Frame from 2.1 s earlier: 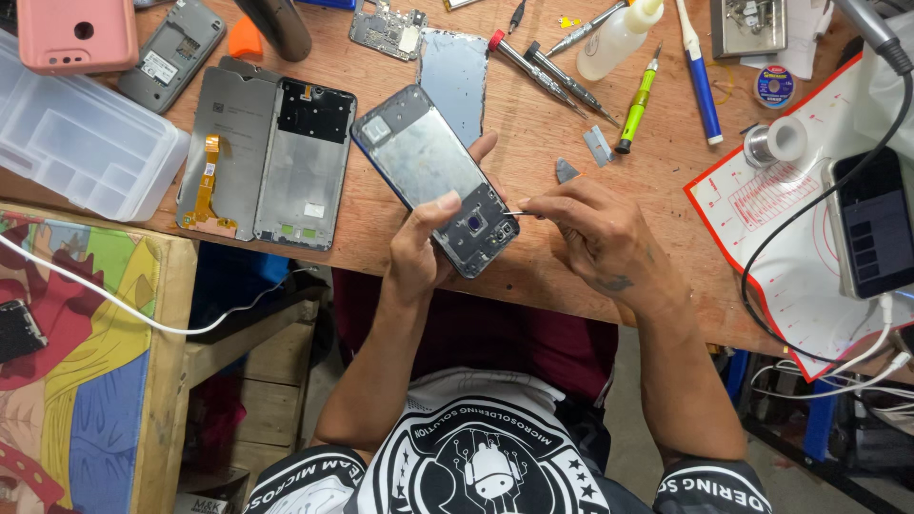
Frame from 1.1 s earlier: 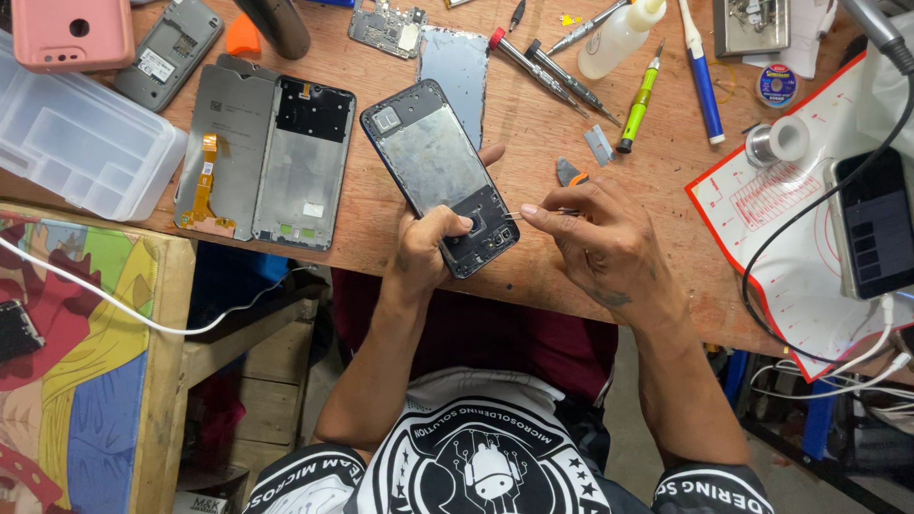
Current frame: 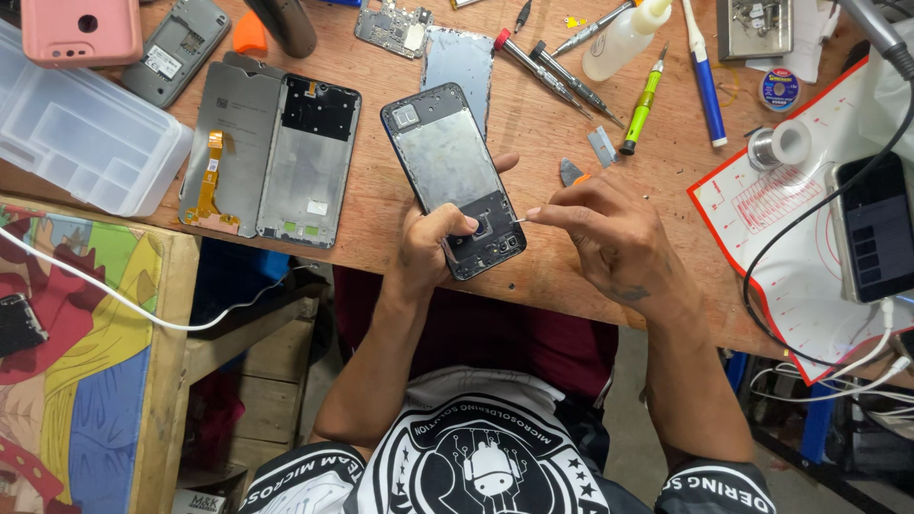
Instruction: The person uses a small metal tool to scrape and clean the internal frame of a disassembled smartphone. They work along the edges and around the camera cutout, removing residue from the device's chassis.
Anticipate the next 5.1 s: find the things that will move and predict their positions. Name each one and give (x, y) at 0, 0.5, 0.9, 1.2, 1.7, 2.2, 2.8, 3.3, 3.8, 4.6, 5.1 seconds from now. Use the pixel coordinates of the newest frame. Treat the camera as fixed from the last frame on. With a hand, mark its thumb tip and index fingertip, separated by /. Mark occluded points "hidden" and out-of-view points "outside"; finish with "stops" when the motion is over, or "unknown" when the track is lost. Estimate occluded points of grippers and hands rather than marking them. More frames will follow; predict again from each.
thin metal scraping tool: (526, 220) (527, 228) (527, 228) (530, 227) (544, 226) (538, 227) stops
right hand: (578, 231)/(535, 211) (565, 233)/(532, 221) (572, 234)/(534, 221) (567, 242)/(537, 222) (574, 235)/(543, 216) (569, 241)/(536, 222) (577, 241)/(536, 219) (559, 239)/(544, 225) (547, 248)/(542, 233) (562, 241)/(538, 228) (565, 249)/(536, 230)

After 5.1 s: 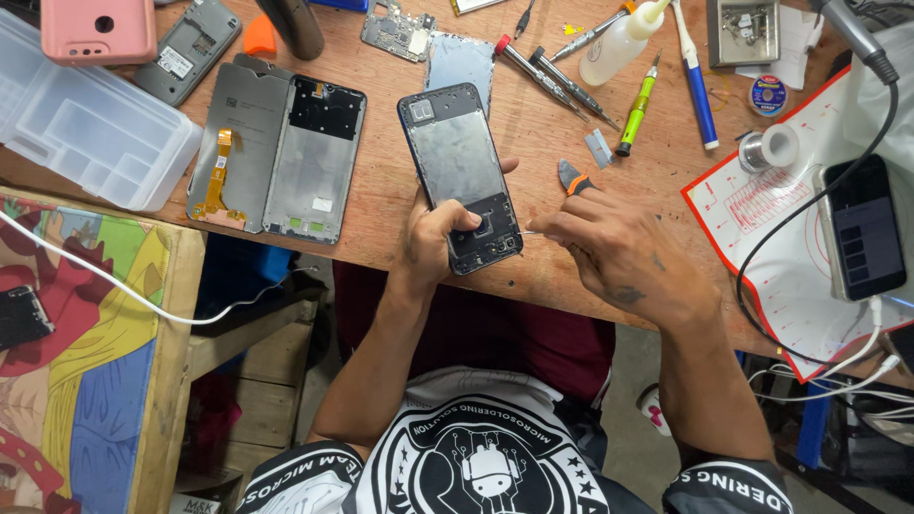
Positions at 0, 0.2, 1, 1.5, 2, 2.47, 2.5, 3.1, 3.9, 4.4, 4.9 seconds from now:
right hand: (564, 246)/(535, 228) (560, 244)/(535, 226) (564, 248)/(540, 216) (565, 246)/(534, 218) (564, 245)/(535, 221) (548, 246)/(539, 227) (550, 243)/(539, 226) (549, 244)/(545, 228) (546, 236)/(541, 222) (560, 236)/(543, 216) (563, 237)/(546, 227)

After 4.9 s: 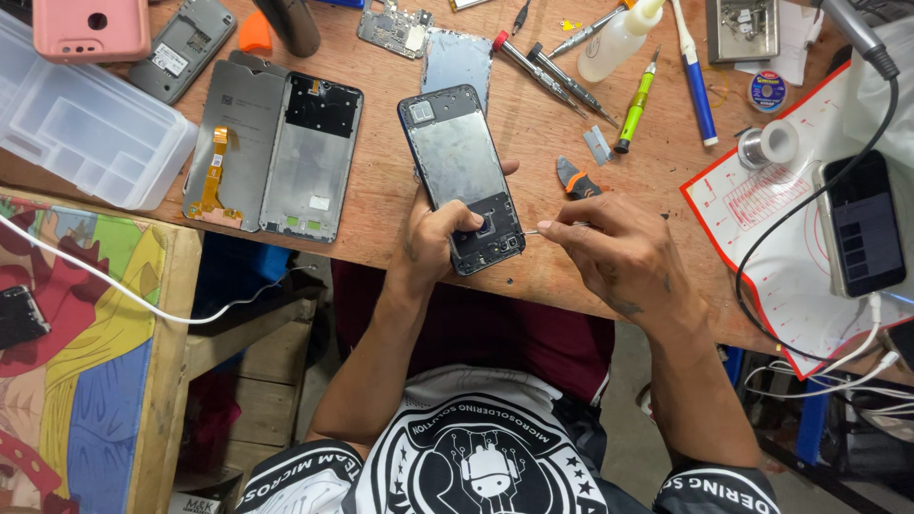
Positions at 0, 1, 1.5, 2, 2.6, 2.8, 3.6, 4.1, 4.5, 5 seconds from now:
right hand: (562, 237)/(545, 226) (555, 246)/(540, 230) (554, 246)/(536, 225) (555, 239)/(545, 226) (553, 237)/(542, 234) (554, 240)/(540, 233) (553, 241)/(547, 224) (558, 247)/(535, 234) (553, 249)/(535, 242) (557, 249)/(529, 233)

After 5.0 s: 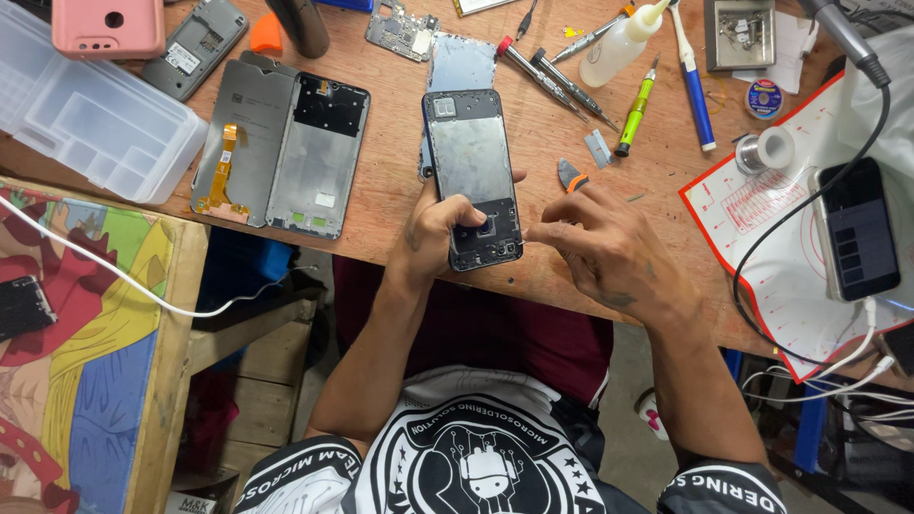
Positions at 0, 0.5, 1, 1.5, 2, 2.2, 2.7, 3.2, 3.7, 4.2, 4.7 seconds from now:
black smartphone chassis: (473, 180) (473, 181) (475, 181) (475, 181) (474, 181) (468, 177) (426, 187) stops
thin metal scraping tool: (531, 241) (535, 244) (540, 243) (557, 235) (539, 246) (544, 239) (530, 219) (520, 211) (518, 212) (527, 208) (533, 211)
left hand: (466, 216)/(509, 169) (468, 217)/(512, 169) (472, 217)/(513, 169) (472, 217)/(511, 167) (470, 220)/(512, 170) (468, 220)/(507, 167) (484, 203)/(457, 156) (485, 203)/(463, 162) (477, 200)/(460, 159) (479, 202)/(474, 173) (476, 207)/(459, 160)
right hand: (560, 248)/(532, 232) (559, 254)/(543, 239) (559, 256)/(535, 235) (555, 244)/(552, 219) (561, 256)/(543, 237) (565, 252)/(545, 234) (531, 235)/(537, 218) (522, 223)/(524, 201) (517, 217)/(513, 182) (530, 217)/(525, 184) (541, 223)/(522, 188)

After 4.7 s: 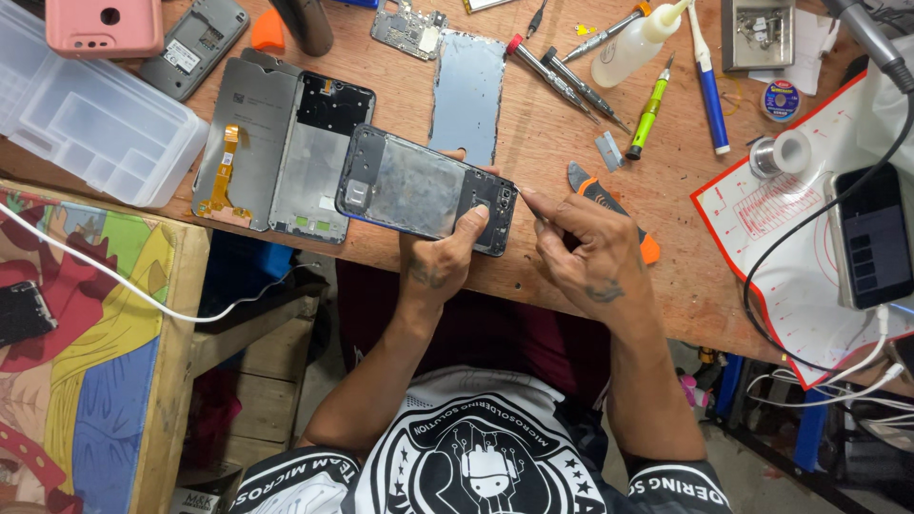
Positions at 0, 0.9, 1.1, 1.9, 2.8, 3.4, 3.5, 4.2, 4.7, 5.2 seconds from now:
thin metal scraping tool: (537, 214) (555, 215) (543, 213) (529, 202) (547, 203) (529, 202) (524, 201) (551, 227) (535, 230) (537, 231)
left hand: (479, 210)/(463, 162) (483, 228)/(478, 183) (490, 229)/(499, 203) (482, 221)/(492, 194) (482, 216)/(478, 179) (478, 219)/(466, 170) (479, 219)/(467, 170) (474, 217)/(469, 187) (480, 220)/(473, 175) (478, 217)/(482, 180)
right hand: (544, 226)/(526, 191) (536, 220)/(541, 205) (529, 215)/(534, 207) (518, 205)/(527, 202) (527, 209)/(532, 216) (515, 208)/(521, 208) (515, 209)/(520, 206) (555, 241)/(543, 205) (533, 242)/(527, 202) (531, 242)/(526, 203)

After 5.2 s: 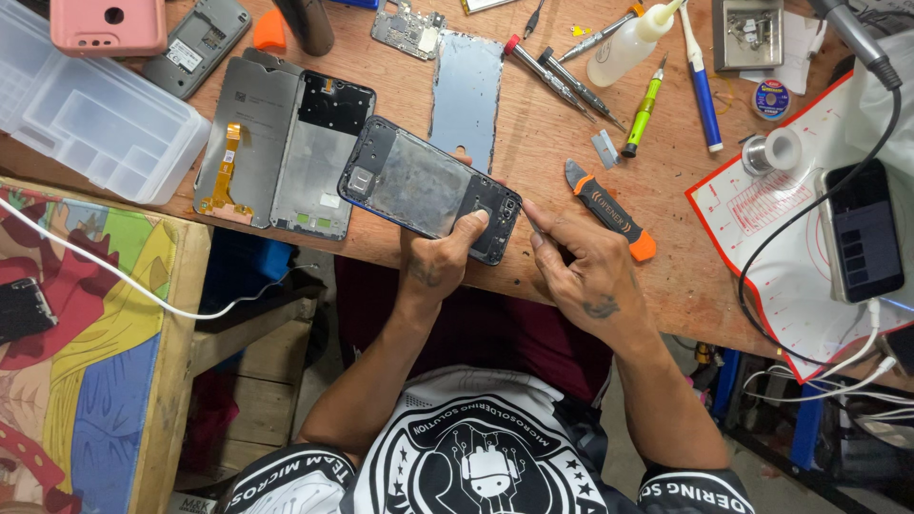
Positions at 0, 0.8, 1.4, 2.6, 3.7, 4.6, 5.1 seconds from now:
left hand: (479, 215)/(483, 177) (483, 211)/(495, 178) (482, 209)/(475, 162) (462, 216)/(468, 165) (484, 221)/(487, 176) stops
right hand: (533, 240)/(527, 200) (526, 233)/(525, 193) (527, 228)/(522, 188) (526, 229)/(530, 213) (548, 246)/(541, 218) (552, 227)/(547, 216) (551, 230)/(545, 218)

